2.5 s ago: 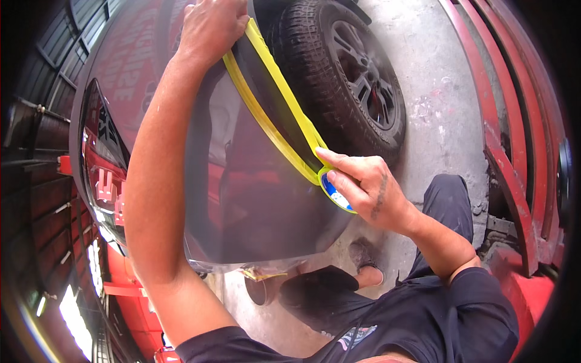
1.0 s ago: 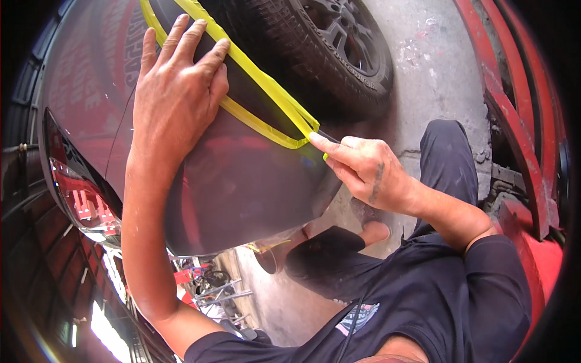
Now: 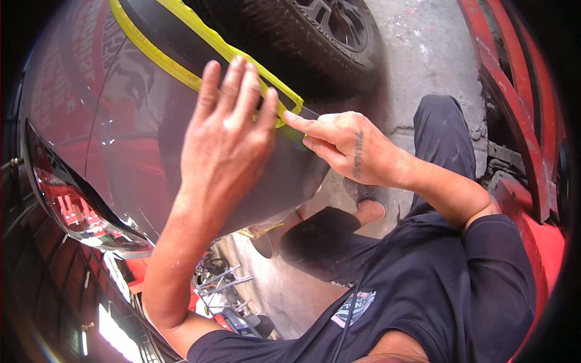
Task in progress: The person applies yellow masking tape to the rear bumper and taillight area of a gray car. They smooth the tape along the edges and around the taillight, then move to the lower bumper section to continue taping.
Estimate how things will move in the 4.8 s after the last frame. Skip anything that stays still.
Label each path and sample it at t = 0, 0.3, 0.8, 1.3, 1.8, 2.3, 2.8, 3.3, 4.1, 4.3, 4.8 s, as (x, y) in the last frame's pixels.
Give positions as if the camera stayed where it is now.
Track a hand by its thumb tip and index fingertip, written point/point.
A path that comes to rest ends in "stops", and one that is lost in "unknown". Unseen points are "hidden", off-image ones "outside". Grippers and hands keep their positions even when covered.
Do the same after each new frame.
roll of yellow masking tape: (318, 142) (321, 149) (336, 202) (338, 134) (326, 131) (334, 142) (332, 143) (346, 188) (344, 130) (333, 127) (326, 149)
left hand: (261, 122)/(267, 90) (270, 134)/(281, 105) (274, 140)/(284, 113) (315, 144)/(308, 137) (250, 51)/(246, 50) (240, 60)/(241, 44) (281, 120)/(288, 101) (277, 128)/(286, 101) (321, 127)/(318, 127) (298, 105)/(292, 107) (253, 59)/(244, 59)
right hand: (313, 141)/(287, 113) (317, 145)/(299, 122) (310, 192)/(302, 191) (334, 154)/(322, 118) (333, 132)/(321, 106) (321, 129)/(304, 111) (316, 129)/(299, 112) (316, 176)/(316, 177) (335, 157)/(328, 124) (340, 154)/(333, 123) (319, 137)/(301, 116)

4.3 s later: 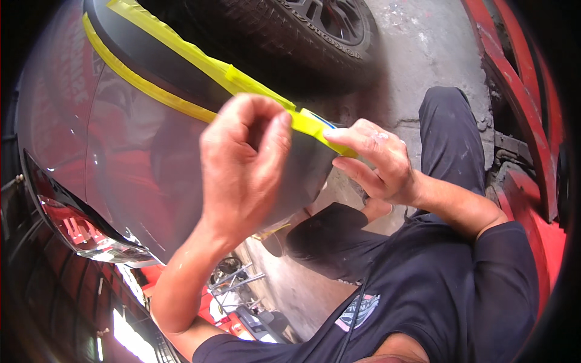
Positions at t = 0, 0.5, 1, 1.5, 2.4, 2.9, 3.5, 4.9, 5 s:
roll of yellow masking tape: (327, 133) (322, 155) (323, 156) (341, 184) (321, 111) (276, 117) (286, 143) (317, 165) (318, 164)
left hand: (287, 115)/(281, 117) (237, 67)/(227, 69) (267, 93)/(266, 79) (278, 113)/(275, 84) (289, 109)/(287, 105) (79, 5)/(80, 3) (100, 3)/(101, 1) (198, 109)/(211, 74) (199, 108)/(213, 73)
right hand: (338, 160)/(326, 132) (314, 143)/(295, 122) (308, 144)/(291, 127) (320, 178)/(306, 175) (314, 151)/(303, 111) (302, 124)/(283, 77) (273, 119)/(252, 97) (317, 152)/(300, 126) (312, 152)/(295, 129)

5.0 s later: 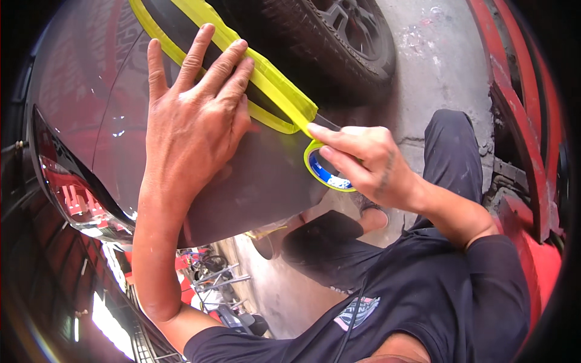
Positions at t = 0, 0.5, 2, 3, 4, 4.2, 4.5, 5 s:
roll of yellow masking tape: (333, 164) (327, 168) (304, 126) (303, 142) (314, 163) (320, 172) (319, 171) (331, 193)
left hand: (230, 93)/(248, 62) (276, 150)/(288, 120) (163, 5)/(162, 4) outside (235, 118)/(253, 81) (237, 121)/(258, 86) (253, 148)/(277, 117) (265, 161)/(275, 129)
right hand: (329, 152)/(316, 129) (315, 152)/(303, 133) (325, 156)/(319, 112) (313, 139)/(295, 100) (308, 151)/(293, 120) (314, 159)/(300, 131) (308, 156)/(292, 132) (319, 178)/(297, 161)

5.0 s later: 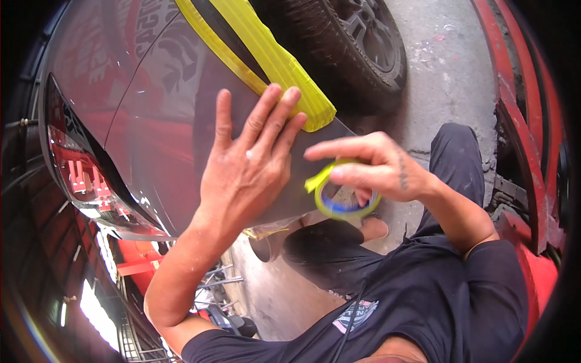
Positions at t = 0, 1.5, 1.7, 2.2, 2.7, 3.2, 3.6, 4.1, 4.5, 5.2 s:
roll of yellow masking tape: (346, 191) (297, 127) (299, 129) (325, 161) (323, 164) (325, 164) (330, 196) (319, 128) (294, 115) (298, 146)
left hand: (283, 156)/(295, 126) outside outside outside (231, 19)/(228, 0) (274, 87)/(260, 46) (272, 82)/(258, 40) (293, 118)/(292, 116) outside outside
right hand: (337, 175)/(315, 158) (309, 132)/(297, 90) (310, 141)/(297, 93) (325, 151)/(302, 115) (320, 149)/(299, 117) (321, 148)/(299, 110) (328, 169)/(300, 153) (337, 152)/(321, 103) (313, 143)/(309, 83) (316, 150)/(297, 100)

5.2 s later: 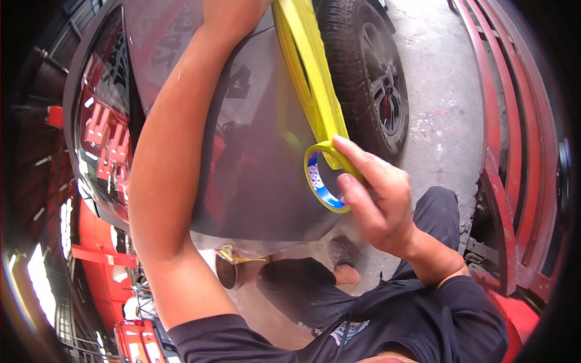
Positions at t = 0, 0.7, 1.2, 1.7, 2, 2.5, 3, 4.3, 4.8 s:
roll of yellow masking tape: (332, 176) (334, 177) (347, 187) (347, 176) (343, 175) (386, 182) (365, 194) (344, 111) (360, 133)
left hand: outside (288, 4)/outside (297, 64)/(289, 24) (300, 91)/(290, 36) (303, 110)/(293, 47) (326, 175)/(321, 114) (293, 6)/outside (349, 276)/(355, 257) (279, 254)/(273, 243)
right hand: (346, 182)/(342, 140) (335, 176)/(320, 139) (355, 180)/(337, 138) (345, 175)/(324, 140) (347, 175)/(324, 142) (389, 192)/(374, 160) (367, 205)/(354, 177) (315, 137)/(327, 111) (339, 172)/(346, 139)

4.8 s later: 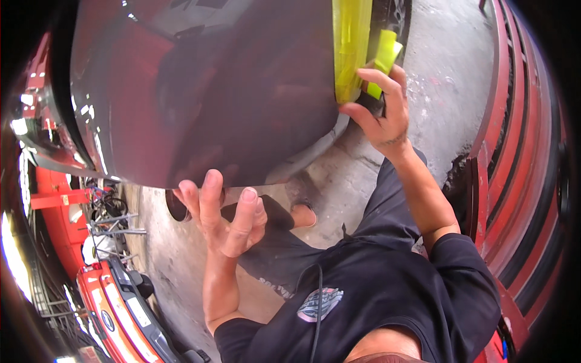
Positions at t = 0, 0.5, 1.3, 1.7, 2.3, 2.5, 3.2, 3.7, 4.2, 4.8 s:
roll of yellow masking tape: (382, 71) (399, 79) (403, 181) (340, 278) (103, 279) (51, 288) (93, 292) (116, 298) (67, 242) outside
left hand: (253, 201)/(249, 188) (263, 184)/(271, 165) (171, 202)/(136, 159) (165, 347)/(176, 331) unknown
right hand: (341, 107)/(365, 71) (370, 93)/(391, 63) (393, 193)/(392, 174) (339, 292)/(329, 265) (103, 321)/(98, 249) (64, 344)/(40, 262) (100, 314)/(92, 280) (123, 310)/(128, 291) (71, 264)/(71, 227) outside

